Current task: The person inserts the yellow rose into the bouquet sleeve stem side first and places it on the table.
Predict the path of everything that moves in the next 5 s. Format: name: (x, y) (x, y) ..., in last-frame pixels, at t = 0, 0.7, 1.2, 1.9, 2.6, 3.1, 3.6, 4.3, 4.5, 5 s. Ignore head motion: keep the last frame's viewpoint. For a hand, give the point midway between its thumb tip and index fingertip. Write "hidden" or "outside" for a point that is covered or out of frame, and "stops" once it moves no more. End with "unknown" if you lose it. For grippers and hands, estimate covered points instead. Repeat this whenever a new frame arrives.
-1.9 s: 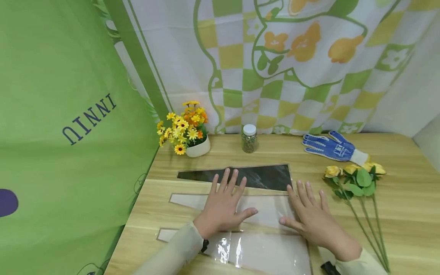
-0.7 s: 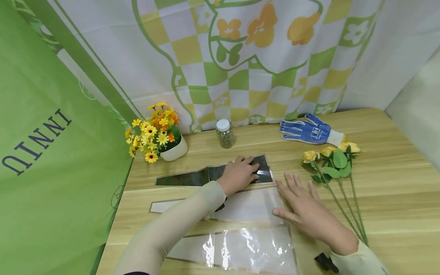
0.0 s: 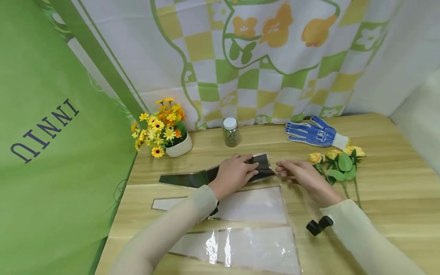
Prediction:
left hand: (261, 168) (261, 171) (263, 170) (259, 172) (254, 168) (250, 169) (254, 168) (256, 165) (258, 165) (261, 166)
right hand: (281, 162) (266, 164) (260, 165) (258, 165) (262, 165) (264, 164) (263, 163) (334, 178) (329, 184) (329, 188)

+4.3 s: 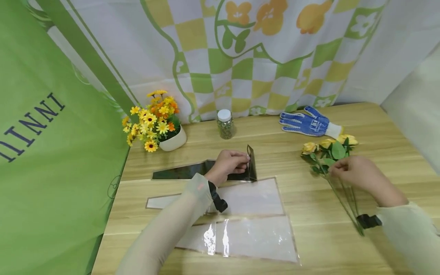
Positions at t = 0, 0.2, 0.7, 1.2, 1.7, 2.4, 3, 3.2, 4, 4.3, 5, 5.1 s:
yellow rose: (322, 170) (321, 169) (319, 171) (310, 151) (301, 133) (299, 140) (301, 139) (299, 140) (290, 148) (292, 148) (283, 149) (281, 150)
left hand: (252, 157) (253, 157) (257, 159) (262, 158) (263, 158) (262, 158) (262, 157) stops
right hand: (328, 168) (324, 173) (323, 178) (312, 155) (306, 132) (306, 137) (305, 138) (303, 138) (295, 144) (302, 142) (292, 145) (291, 145)

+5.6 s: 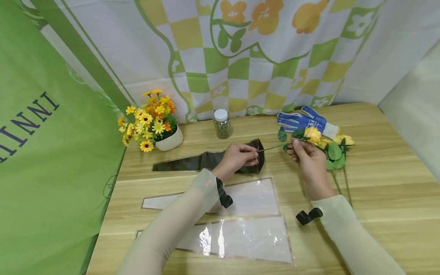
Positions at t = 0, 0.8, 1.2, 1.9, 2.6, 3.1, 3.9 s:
yellow rose: (282, 145) (269, 153) (269, 153) (263, 155) (262, 155) (258, 155) (254, 155)
right hand: (294, 141) (283, 146) (283, 146) (275, 150) (293, 145) (287, 148) (283, 149)

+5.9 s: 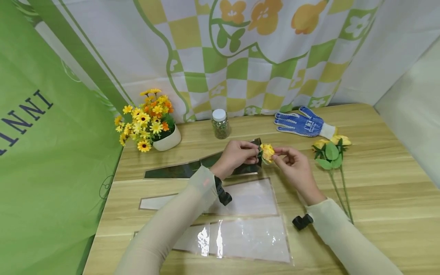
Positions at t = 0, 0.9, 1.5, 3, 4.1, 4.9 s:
black bouquet sleeve: (208, 163) (209, 162) (209, 159) (209, 158) (219, 157) (215, 159)
yellow rose: (243, 157) (242, 161) (239, 159) (233, 158) (225, 157) (225, 159)
left hand: (262, 150) (264, 151) (262, 150) (261, 149) (232, 146) (224, 157)
right hand: (276, 154) (269, 157) (267, 158) (264, 157) (266, 149) (263, 144)

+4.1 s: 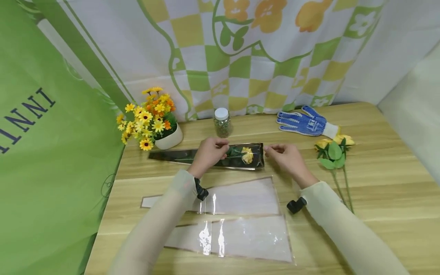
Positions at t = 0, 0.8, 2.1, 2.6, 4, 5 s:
white bouquet sleeve: (225, 199) (225, 199) (225, 199) (225, 199) (220, 196) (210, 202)
left hand: (234, 145) (226, 156) (226, 153) (255, 192) (265, 201) (262, 188)
right hand: (268, 148) (265, 144) (281, 146) (291, 189) (287, 195) (268, 180)

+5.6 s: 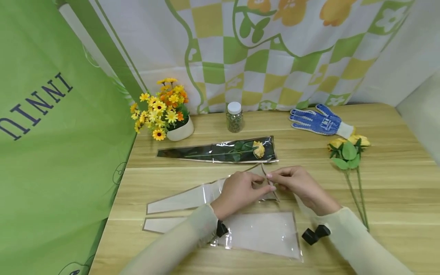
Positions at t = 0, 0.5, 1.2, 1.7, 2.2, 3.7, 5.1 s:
white bouquet sleeve: (219, 192) (216, 192) (217, 189) (219, 186) stops
yellow rose: (345, 168) (345, 168) (345, 168) (345, 168) (345, 168) (317, 160) (311, 164)
left hand: (274, 183) (266, 183) (262, 182) (265, 182) (267, 180) stops

